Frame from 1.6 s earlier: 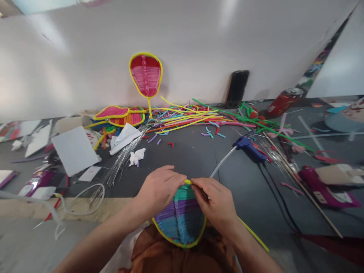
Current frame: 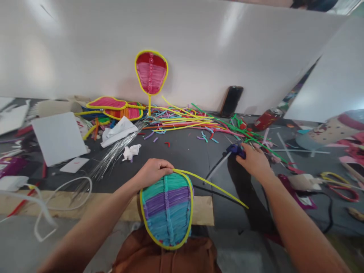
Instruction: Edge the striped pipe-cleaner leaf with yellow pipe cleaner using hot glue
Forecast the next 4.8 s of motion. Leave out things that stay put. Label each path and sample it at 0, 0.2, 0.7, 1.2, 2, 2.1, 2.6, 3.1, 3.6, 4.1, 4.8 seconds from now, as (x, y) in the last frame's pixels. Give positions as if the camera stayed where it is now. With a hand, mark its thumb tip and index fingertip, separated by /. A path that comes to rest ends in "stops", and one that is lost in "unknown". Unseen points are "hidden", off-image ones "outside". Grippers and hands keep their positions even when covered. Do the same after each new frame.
teal and purple striped leaf with yellow edging: (167, 208) (167, 207) (166, 204) (171, 190) stops
blue hot glue gun: (239, 151) (254, 149) (209, 158) (206, 166) (205, 163) (208, 164) (208, 164) (207, 164) (204, 165) (202, 168) (202, 169)
right hand: (239, 155)/(241, 146) (247, 151)/(247, 146) (214, 163)/(211, 175) (213, 176)/(200, 171) (212, 173)/(200, 169) (218, 169)/(202, 172) (215, 168)/(200, 159) (212, 168)/(209, 187) (203, 173)/(201, 180) (201, 178)/(197, 182) (200, 180)/(203, 188)

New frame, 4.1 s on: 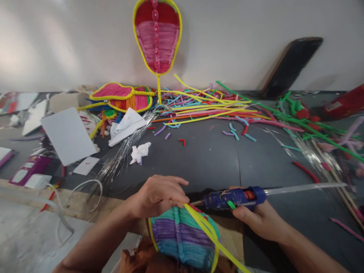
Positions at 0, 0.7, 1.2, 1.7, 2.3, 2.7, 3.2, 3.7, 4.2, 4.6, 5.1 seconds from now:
teal and purple striped leaf with yellow edging: (182, 234) (183, 233) (184, 233) (184, 235) (183, 242) (182, 243) (180, 243) (180, 243) (181, 243) (180, 243) (180, 245)
blue hot glue gun: (235, 199) (234, 202) (237, 200) (235, 203) (240, 210) (245, 206) (246, 207) (242, 211) (241, 213) (244, 214) (251, 211)
left hand: (184, 204)/(190, 207) (183, 203)/(191, 206) (184, 204)/(191, 206) (184, 204)/(190, 207) (187, 207)/(191, 209) (185, 207)/(191, 211) (185, 209)/(185, 211) (185, 208)/(182, 212) stops
right hand: (230, 209)/(222, 206) (230, 215)/(231, 217) (239, 217)/(236, 215) (235, 219)/(234, 218) (236, 234)/(245, 221) (241, 226)/(252, 221) (242, 226)/(227, 204) (235, 228)/(226, 194) (234, 226)/(228, 198) (238, 229)/(231, 202) (247, 231)/(241, 202)

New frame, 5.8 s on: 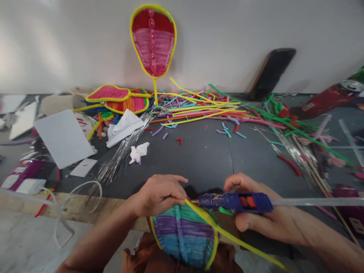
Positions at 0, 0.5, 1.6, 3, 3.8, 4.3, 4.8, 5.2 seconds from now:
teal and purple striped leaf with yellow edging: (183, 231) (182, 232) (182, 233) (181, 228) (180, 231) (179, 234) (183, 246) (180, 251)
blue hot glue gun: (235, 202) (237, 206) (246, 153) (248, 160) stops
left hand: (186, 200)/(185, 203) (186, 197)/(186, 204) (185, 196)/(184, 203) (186, 199)/(187, 203) (186, 199)/(189, 195) (187, 197)/(188, 201) (193, 209)/(199, 198) (182, 208)/(187, 205)
right hand: (233, 224)/(227, 194) (233, 229)/(226, 198) (243, 158)/(247, 148) (209, 204)/(192, 205) (204, 207)/(195, 203) (206, 210)/(200, 201) (203, 212)/(195, 207) (207, 224)/(200, 217)

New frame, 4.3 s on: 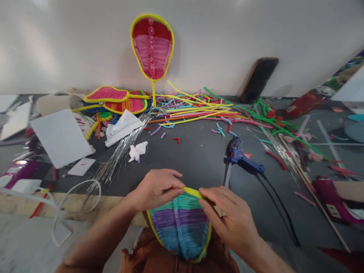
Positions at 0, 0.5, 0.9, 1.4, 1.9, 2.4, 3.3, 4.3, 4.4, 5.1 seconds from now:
teal and purple striped leaf with yellow edging: (179, 222) (182, 232) (179, 237) (171, 249) (166, 263) (171, 271) outside outside outside outside
blue hot glue gun: (239, 157) (239, 157) (239, 157) (239, 157) (239, 157) (239, 157) (238, 154) (232, 243) (234, 244) (229, 242)
left hand: (185, 189)/(186, 193) (190, 199)/(196, 190) (181, 198)/(185, 197) (170, 208)/(176, 207) (171, 217)/(176, 218) (179, 227)/(179, 229) (175, 232)/(176, 239) outside outside (162, 263)/outside
right hand: (203, 200)/(197, 192) (200, 202)/(193, 198) (204, 212)/(198, 206) (191, 223)/(184, 217) (182, 236)/(175, 229) (189, 244)/(180, 237) (247, 172)/(240, 159) outside outside/(220, 255) outside/(221, 242)

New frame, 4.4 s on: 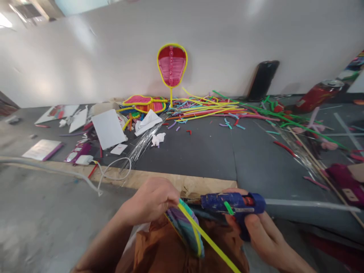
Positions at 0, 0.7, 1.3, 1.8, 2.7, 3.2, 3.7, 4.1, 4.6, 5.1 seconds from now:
teal and purple striped leaf with yellow edging: (184, 224) (184, 222) (183, 221) (183, 221) (184, 217) (183, 217) (183, 217) (184, 216) (184, 217) (182, 213)
blue hot glue gun: (235, 205) (231, 205) (231, 206) (230, 206) (228, 199) (228, 204) (228, 207) (232, 211) (260, 174) (258, 147)
left hand: (178, 197)/(176, 206) (175, 194)/(176, 206) (177, 194)/(177, 205) (175, 194)/(177, 206) (183, 187)/(182, 194) (182, 190)/(180, 197) (181, 190)/(180, 198) (179, 191)/(180, 198) (182, 190)/(180, 196) (184, 184)/(185, 186)
right hand: (243, 210)/(220, 203) (236, 213)/(221, 195) (236, 213)/(223, 199) (233, 215)/(223, 196) (234, 203)/(226, 212) (234, 211)/(222, 207) (233, 217)/(227, 200) (237, 215)/(230, 204) (253, 180)/(253, 169) (240, 166)/(231, 160)

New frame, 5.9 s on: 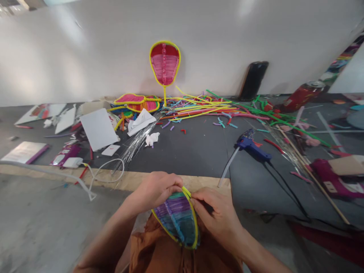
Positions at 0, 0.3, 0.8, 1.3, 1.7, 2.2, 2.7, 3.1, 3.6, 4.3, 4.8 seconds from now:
teal and purple striped leaf with yellow edging: (176, 215) (175, 214) (173, 210) (172, 214) (174, 206) (177, 204) (179, 203) (179, 204) (173, 215) (160, 171) (163, 163)
left hand: (179, 185)/(180, 189) (178, 183)/(179, 187) (175, 186)/(177, 184) (176, 187)/(176, 192) (168, 182)/(172, 170) (166, 179)/(168, 167) (166, 173)/(168, 170) (163, 172)/(166, 174) (178, 189)/(182, 189) (170, 142)/(171, 146) (167, 134)/(165, 138)
right hand: (193, 200)/(189, 202) (190, 203)/(184, 199) (184, 199)/(178, 197) (184, 201)/(180, 199) (195, 192)/(191, 188) (197, 190)/(194, 186) (199, 191)/(196, 187) (198, 191)/(195, 187) (180, 195)/(176, 194) (185, 167)/(180, 154) (218, 162)/(211, 155)

